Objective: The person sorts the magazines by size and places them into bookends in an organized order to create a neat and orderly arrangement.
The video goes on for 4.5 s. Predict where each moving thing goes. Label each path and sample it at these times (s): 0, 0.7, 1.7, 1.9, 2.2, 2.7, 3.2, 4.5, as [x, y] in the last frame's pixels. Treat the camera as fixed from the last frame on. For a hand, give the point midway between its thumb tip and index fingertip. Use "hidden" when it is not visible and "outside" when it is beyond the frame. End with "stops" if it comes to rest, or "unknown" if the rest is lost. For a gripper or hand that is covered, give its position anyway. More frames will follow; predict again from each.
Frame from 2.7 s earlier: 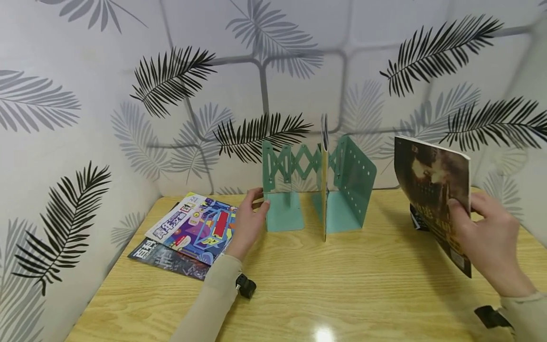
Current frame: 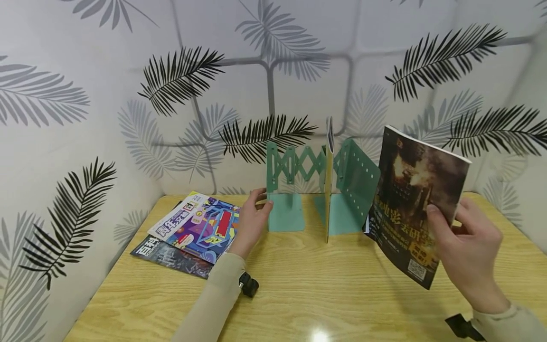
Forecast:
dark brown magazine with fiery cover: [416, 204] [415, 209] [395, 208] [389, 210] [388, 210] [383, 200] [374, 190] [359, 177]
right hand: [420, 202] [420, 207] [407, 205] [402, 202] [400, 199] [390, 191] [381, 186] [365, 176]

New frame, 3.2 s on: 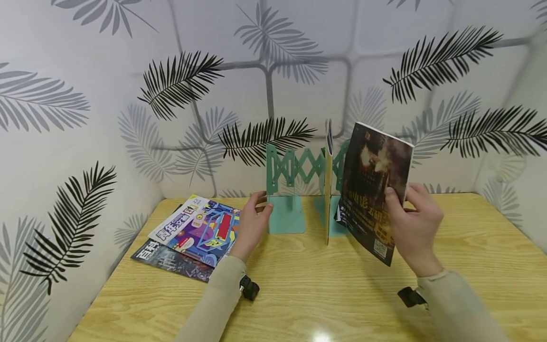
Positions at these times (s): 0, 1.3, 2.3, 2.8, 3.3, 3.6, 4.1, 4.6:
dark brown magazine with fiery cover: [373, 191] [358, 178] [351, 175] [351, 177] stops
right hand: [380, 187] [364, 178] [358, 177] [354, 177] [349, 182] [349, 189] [347, 189] [345, 190]

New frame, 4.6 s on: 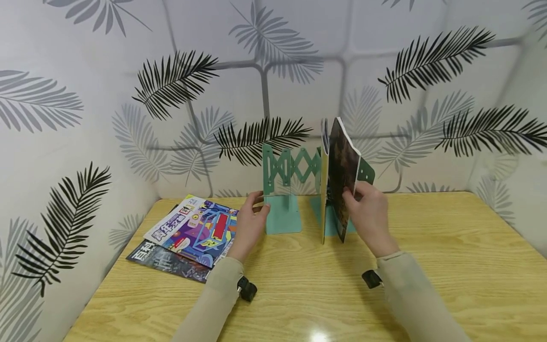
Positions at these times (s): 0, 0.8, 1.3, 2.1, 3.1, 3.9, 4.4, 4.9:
dark brown magazine with fiery cover: [342, 177] [338, 177] [336, 177] [335, 179] [329, 182] stops
right hand: [340, 190] [333, 188] [331, 188] [328, 184] [334, 177] [365, 167] [362, 176] [363, 177]

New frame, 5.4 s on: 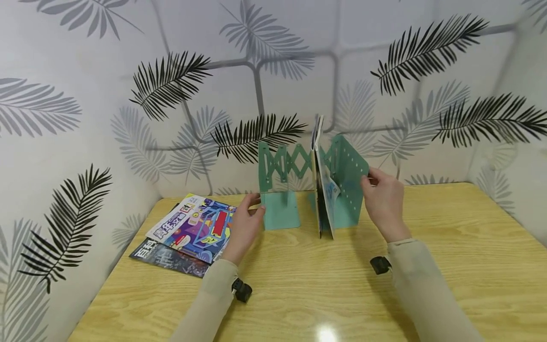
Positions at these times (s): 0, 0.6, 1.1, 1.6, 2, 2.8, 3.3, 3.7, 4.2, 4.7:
left hand: [266, 197] [246, 203] [229, 208] [202, 216] [191, 228] [175, 236] [173, 238] [177, 238] [184, 230] [184, 228]

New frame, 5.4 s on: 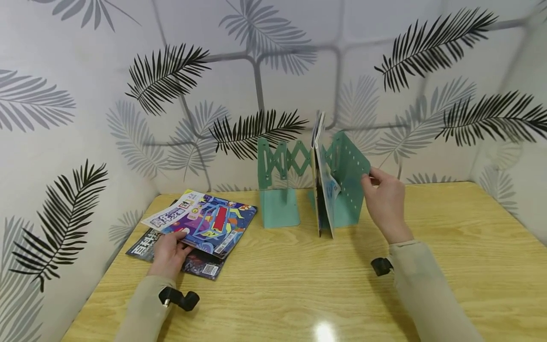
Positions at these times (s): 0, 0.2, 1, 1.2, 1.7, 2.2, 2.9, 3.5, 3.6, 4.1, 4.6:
colorful purple and blue magazine bundle: [202, 222] [202, 222] [204, 222] [204, 221] [202, 217] [198, 209] [195, 203] [196, 199] [198, 198] [202, 195] [210, 191]
left hand: [191, 225] [188, 224] [192, 222] [192, 222] [192, 217] [191, 212] [190, 207] [193, 201] [194, 201] [199, 199] [208, 203]

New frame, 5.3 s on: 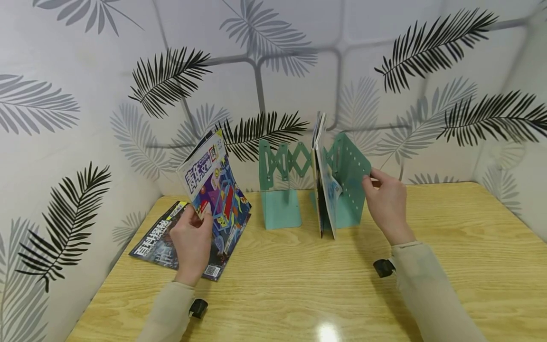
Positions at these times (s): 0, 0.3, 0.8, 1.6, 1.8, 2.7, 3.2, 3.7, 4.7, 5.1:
colorful purple and blue magazine bundle: [216, 193] [218, 193] [224, 195] [220, 203] [224, 205] [221, 217] [227, 225] [234, 229] [249, 211] [252, 205]
left hand: [216, 207] [217, 205] [222, 208] [219, 215] [220, 218] [219, 232] [223, 240] [226, 242] [239, 223] [242, 217]

